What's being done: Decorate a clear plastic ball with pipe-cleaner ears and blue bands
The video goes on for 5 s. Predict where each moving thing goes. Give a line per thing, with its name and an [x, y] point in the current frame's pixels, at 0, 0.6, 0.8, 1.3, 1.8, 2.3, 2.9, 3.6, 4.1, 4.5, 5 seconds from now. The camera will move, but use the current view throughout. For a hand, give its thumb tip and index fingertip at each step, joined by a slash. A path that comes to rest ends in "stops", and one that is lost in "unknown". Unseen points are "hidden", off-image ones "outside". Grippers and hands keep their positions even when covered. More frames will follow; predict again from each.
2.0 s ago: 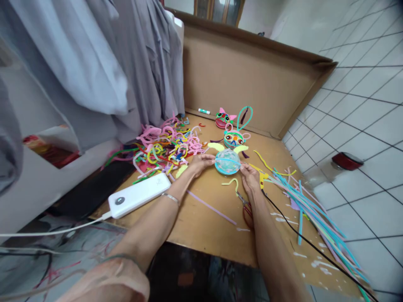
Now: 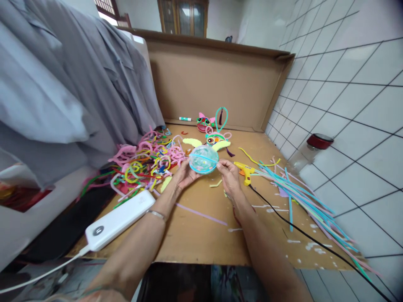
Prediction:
clear plastic ball with yellow ears and teal band: [204, 159] [207, 158] [210, 159] [213, 161] [212, 160] [218, 160] [220, 161] [217, 160] [211, 163] stops
blue pipe-cleaner loop: [203, 164] [207, 163] [210, 163] [213, 166] [211, 166] [218, 165] [220, 164] [216, 165] [212, 169] [211, 171] [209, 167]
left hand: [195, 157]/[201, 156] [195, 158]/[202, 151] [195, 160]/[201, 151] [196, 162]/[202, 153] [197, 162]/[205, 153] [204, 163]/[206, 155] [204, 163]/[207, 156] [201, 162]/[206, 154] [197, 166]/[199, 156] stops
right hand: [216, 165]/[219, 165] [221, 165]/[223, 166] [223, 166]/[225, 163] [225, 167]/[224, 162] [224, 165]/[226, 162] [231, 163]/[229, 157] [232, 164]/[229, 155] [229, 166]/[229, 161] [223, 168]/[229, 163] stops

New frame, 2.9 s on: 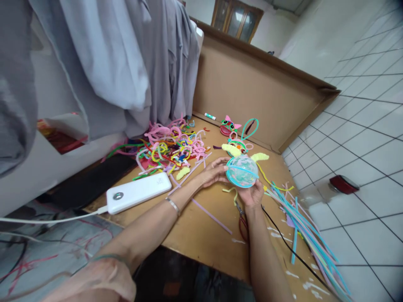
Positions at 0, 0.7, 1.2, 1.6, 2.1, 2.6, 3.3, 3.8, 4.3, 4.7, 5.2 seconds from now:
clear plastic ball with yellow ears and teal band: [242, 170] [238, 169] [232, 169] [231, 168] [230, 167] [229, 166] [228, 165] [223, 166] [227, 162] [231, 160] [231, 160]
blue pipe-cleaner loop: [241, 174] [237, 173] [232, 176] [230, 176] [229, 173] [229, 171] [228, 169] [223, 171] [225, 172] [229, 173] [228, 176]
left hand: [229, 168]/[231, 161] [225, 166]/[229, 159] [219, 168]/[222, 158] [218, 168]/[222, 158] [218, 166]/[222, 158] [217, 166]/[222, 158] [218, 166]/[221, 158] [216, 166]/[218, 161] [216, 166]/[223, 160] [233, 175]/[233, 176] [235, 175]/[228, 182]
right hand: [253, 177]/[250, 167] [249, 178]/[250, 173] [245, 179]/[250, 175] [243, 179]/[249, 175] [242, 177]/[247, 175] [242, 175]/[245, 172] [242, 173]/[243, 173] [235, 175]/[235, 175] [233, 174]/[233, 175] [235, 174]/[234, 175] [234, 173]/[234, 172]

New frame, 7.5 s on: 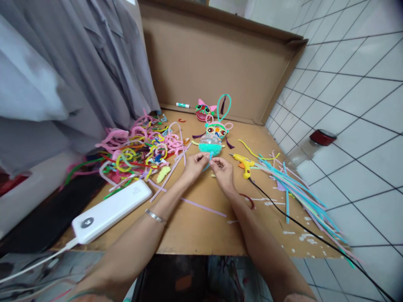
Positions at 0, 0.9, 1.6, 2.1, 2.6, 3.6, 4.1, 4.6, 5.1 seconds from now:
blue pipe-cleaner loop: [207, 164] [211, 154] [203, 158] [203, 156] [207, 156] stops
yellow hot glue gun: [246, 164] [246, 159] [235, 153] [231, 154] stops
left hand: [212, 156]/[210, 158] [212, 153]/[214, 158] [205, 154]/[206, 157] [204, 155]/[203, 154] [211, 154]/[207, 161] stops
right hand: [211, 161]/[210, 163] [244, 162]/[252, 164] [231, 161]/[238, 160] stops

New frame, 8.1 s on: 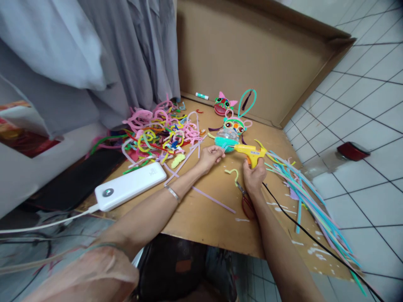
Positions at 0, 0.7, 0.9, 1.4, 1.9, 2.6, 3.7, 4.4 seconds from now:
blue pipe-cleaner loop: [225, 151] [225, 151] [225, 151] [225, 152] [224, 151] [227, 157] [223, 161] [229, 159]
yellow hot glue gun: [251, 152] [250, 152] [251, 151] [248, 152] [258, 152] [261, 160] [264, 164] [264, 164]
left hand: [227, 150]/[223, 154] [228, 150]/[223, 153] [228, 150]/[223, 154] [228, 150]/[223, 154] [228, 150]/[223, 154] [236, 158]/[229, 160] stops
right hand: [246, 160]/[250, 161] [246, 160]/[250, 161] [246, 160]/[250, 160] [245, 160]/[249, 161] [251, 159]/[255, 161] [261, 161]/[266, 162] [227, 155]/[228, 157] [231, 157]/[230, 159]

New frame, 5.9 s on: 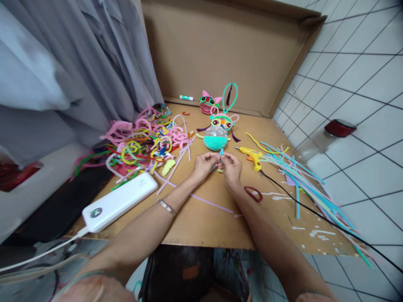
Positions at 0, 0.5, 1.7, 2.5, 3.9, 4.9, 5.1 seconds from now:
blue pipe-cleaner loop: [220, 155] [221, 155] [214, 164] [212, 165] [212, 167] [189, 169] [188, 169]
right hand: [221, 155]/[221, 155] [220, 153]/[220, 157] [219, 156]/[217, 157] [218, 158]/[215, 160] [217, 159]/[214, 160] [223, 154]/[219, 153] [222, 155]/[218, 155]

